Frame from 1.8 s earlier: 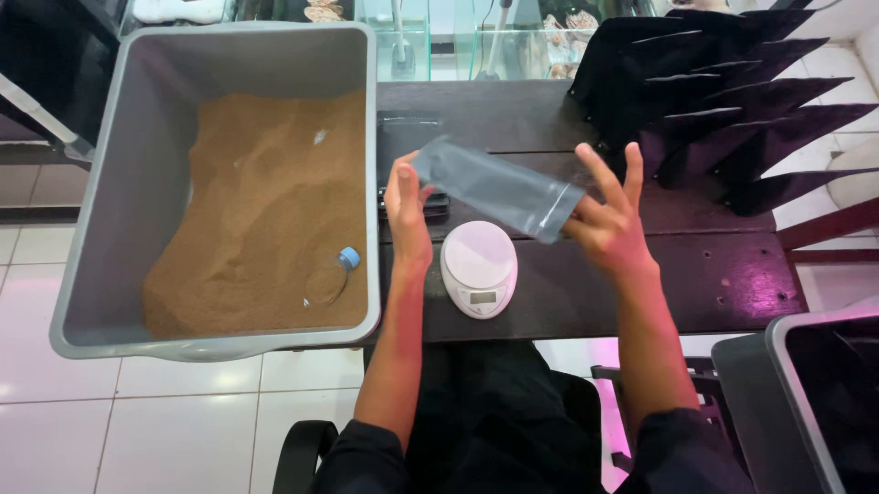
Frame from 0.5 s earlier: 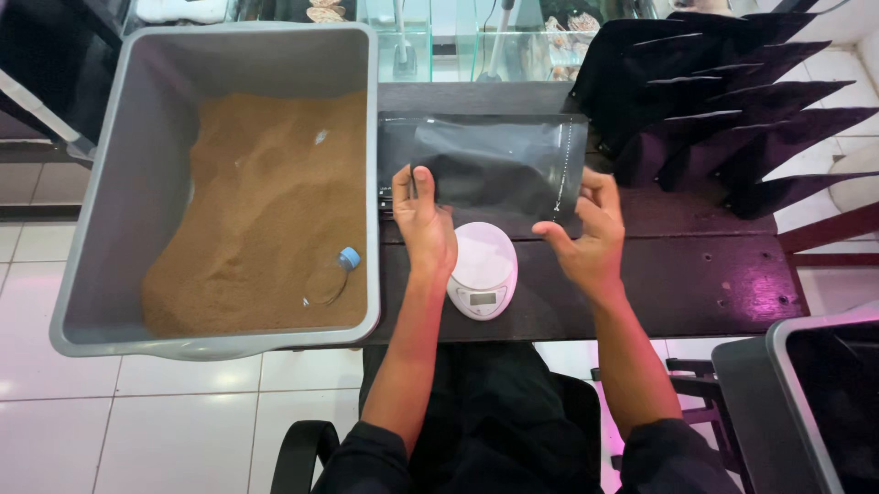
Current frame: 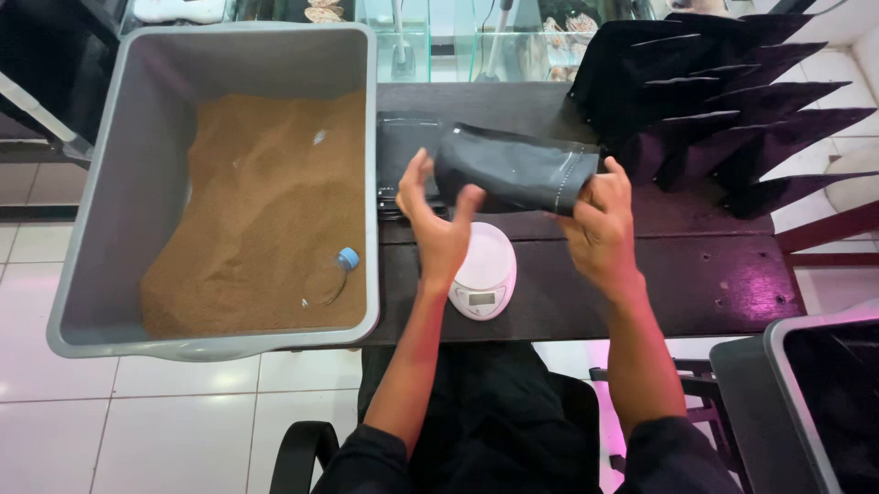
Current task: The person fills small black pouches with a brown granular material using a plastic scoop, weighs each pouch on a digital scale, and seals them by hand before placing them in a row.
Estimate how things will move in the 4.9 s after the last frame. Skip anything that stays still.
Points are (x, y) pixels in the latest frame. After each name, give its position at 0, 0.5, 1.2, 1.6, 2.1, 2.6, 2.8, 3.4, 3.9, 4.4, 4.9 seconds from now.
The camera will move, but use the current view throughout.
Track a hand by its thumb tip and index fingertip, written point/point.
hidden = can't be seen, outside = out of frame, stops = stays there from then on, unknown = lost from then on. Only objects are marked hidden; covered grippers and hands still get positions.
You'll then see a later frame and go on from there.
black stand-up pouch: (515, 170) (505, 203) (419, 186) (237, 208) (132, 233) (147, 242) (170, 236) (200, 240) (154, 240) (172, 239) (188, 239)
clear plastic bottle scoop with blue cap: (330, 277) (330, 277) (330, 277) (330, 277) (338, 267) (294, 242) (262, 170) (198, 177) (277, 263) (271, 172) (172, 175)
left hand: (482, 188)/(421, 153) (540, 243)/(498, 145) (459, 215)/(385, 129) (279, 231)/(192, 148) (185, 240)/(63, 188) (189, 236)/(93, 205) (221, 242)/(122, 198) (250, 250)/(164, 196) (189, 232)/(104, 201) (210, 233)/(128, 200) (226, 241)/(155, 198)
right hand: (543, 207)/(558, 206) (522, 267)/(563, 171) (437, 261)/(432, 168) (318, 275)/(271, 170) (355, 270)/(342, 266) (322, 241)/(314, 218) (291, 166)/(276, 143) (251, 161)/(204, 141) (294, 270)/(292, 264) (299, 175)/(272, 151) (229, 158)/(166, 144)

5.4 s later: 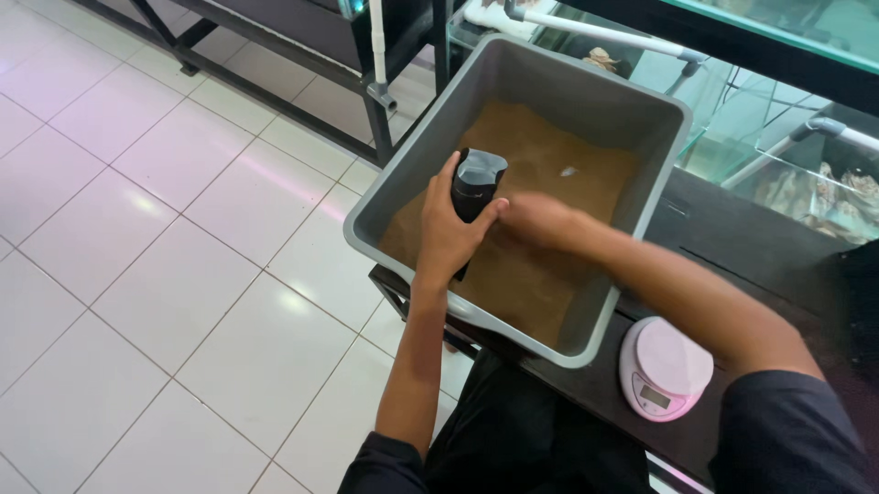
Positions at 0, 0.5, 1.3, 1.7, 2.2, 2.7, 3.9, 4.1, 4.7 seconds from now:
black stand-up pouch: (474, 193) (480, 197) (485, 201) (481, 197) (487, 202) (494, 211) (493, 203) (491, 208) (485, 198)
clear plastic bottle scoop with blue cap: (543, 182) (548, 197) (546, 164) (505, 263) (577, 168) (549, 143) (580, 149) (547, 150) hidden
left hand: (508, 201)/(456, 151) (514, 205)/(463, 155) (519, 215)/(471, 160) (514, 206)/(464, 154) (521, 216)/(474, 160) (523, 228)/(491, 170) (521, 216)/(486, 162) (524, 219)/(488, 163) (518, 211)/(471, 154)
right hand: (504, 231)/(507, 219) (564, 209)/(553, 183) (576, 168)/(558, 154) (511, 281)/(518, 267) (607, 181)/(596, 148) (584, 155)/(567, 119) (613, 163)/(596, 128) (581, 163)/(563, 120) (514, 240)/(522, 234)

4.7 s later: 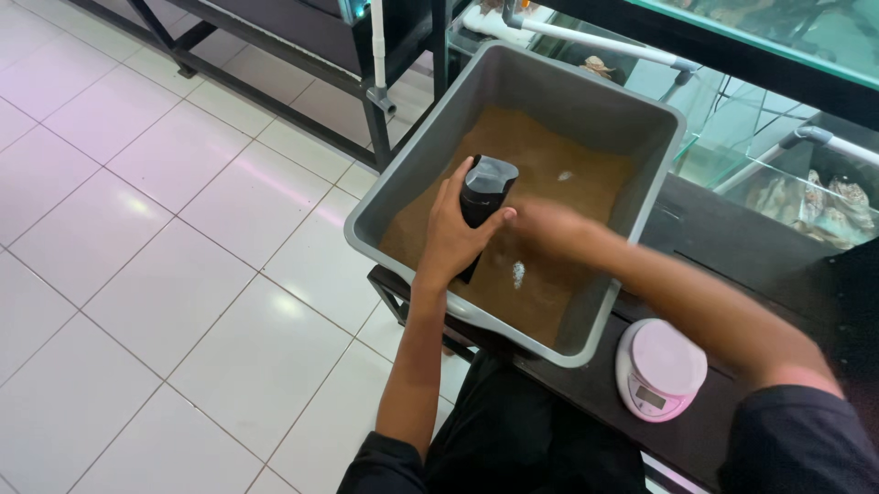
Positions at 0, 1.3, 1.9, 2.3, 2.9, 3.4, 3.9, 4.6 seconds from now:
clear plastic bottle scoop with blue cap: hidden (532, 140) (492, 264) (555, 190) (528, 145) (533, 191) (536, 226) (530, 149)
right hand: (511, 242)/(518, 236) (566, 156)/(548, 115) (508, 278)/(501, 268) (574, 198)/(562, 171) (558, 154)/(540, 117) (530, 244)/(533, 240) (559, 241)/(549, 214) (563, 157)/(545, 122)

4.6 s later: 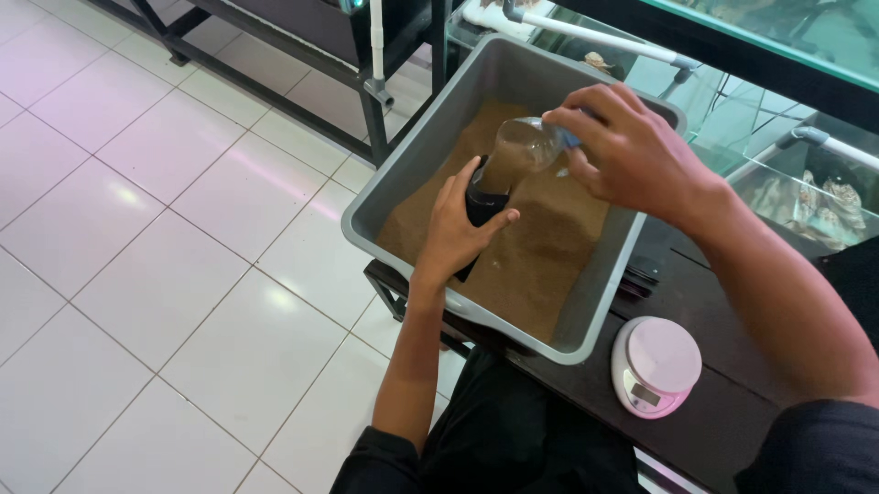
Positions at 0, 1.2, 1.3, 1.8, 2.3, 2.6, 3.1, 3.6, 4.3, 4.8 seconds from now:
clear plastic bottle scoop with blue cap: (530, 143) (577, 165) (579, 143) (539, 129) (492, 276) (521, 245) (564, 140) (537, 130) (505, 255) (572, 141)
right hand: (564, 151)/(547, 115) (610, 175)/(587, 148) (615, 155)/(597, 125) (574, 144)/(556, 106) (498, 289)/(498, 275) (532, 256)/(520, 234) (596, 151)/(581, 118) (570, 140)/(556, 106) (515, 272)/(515, 255) (608, 153)/(592, 120)

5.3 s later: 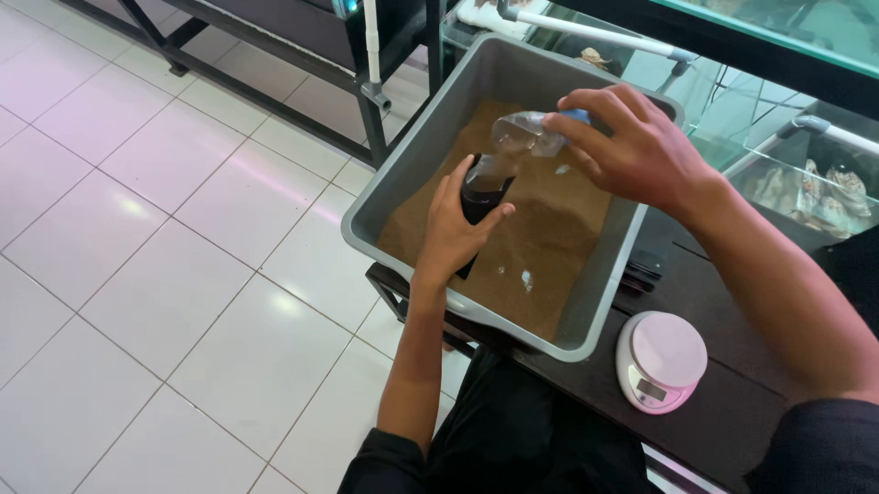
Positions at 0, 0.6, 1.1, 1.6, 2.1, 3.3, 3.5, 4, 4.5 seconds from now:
black stand-up pouch: (483, 199) (480, 196) (512, 208) (518, 204) (668, 234) (799, 419) (796, 427) (785, 427) (788, 426)
clear plastic bottle scoop with blue cap: (532, 134) (512, 277) stops
left hand: (510, 207)/(473, 157) (514, 205)/(469, 151) (546, 217)/(506, 152) (480, 189)/(490, 196) (639, 230)/(640, 220) (768, 383)/(786, 376) (781, 415)/(788, 388) (778, 421)/(779, 389) (777, 423)/(779, 392)
right hand: (560, 141)/(551, 119) (516, 264)/(525, 241) (519, 241)/(524, 234) (543, 214)/(547, 211) (725, 251)/(709, 248) (873, 486)/(860, 431) (857, 471)/(848, 421) (791, 453)/(778, 422) (789, 450)/(781, 418)

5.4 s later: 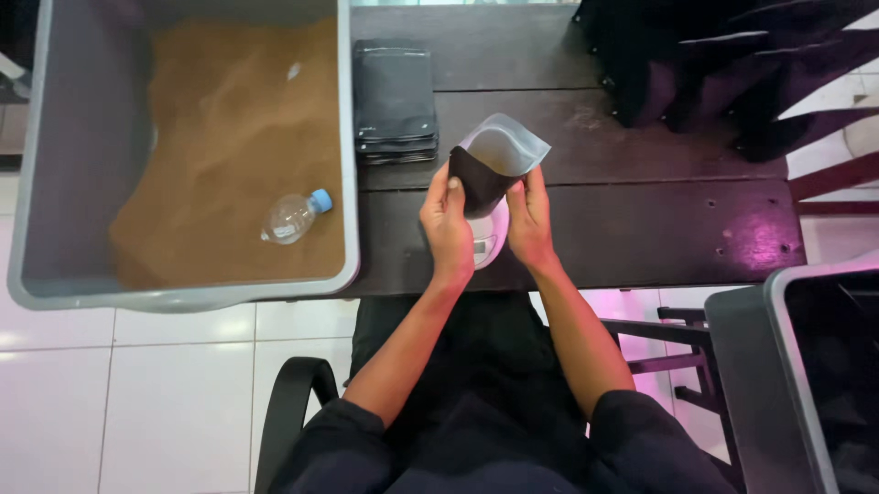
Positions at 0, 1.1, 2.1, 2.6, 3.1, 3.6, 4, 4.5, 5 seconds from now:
black stand-up pouch: (492, 167) (486, 178) (451, 166) (400, 152) (375, 157) (379, 161) (399, 161) (496, 185) (487, 185)
left hand: (454, 179)/(459, 154) (395, 182)/(413, 180) (425, 188)/(427, 194) (414, 186)/(386, 165) (401, 187)/(380, 162) (406, 193)/(383, 166) (396, 202)/(383, 175) (447, 200)/(454, 179) (424, 199)/(434, 177)
right hand: (515, 177)/(516, 140) (537, 179)/(527, 163) (489, 215)/(499, 187) (444, 199)/(477, 123) (416, 187)/(423, 105) (424, 195)/(437, 118) (443, 216)/(466, 158) (478, 230)/(508, 188) (523, 196)/(519, 168)

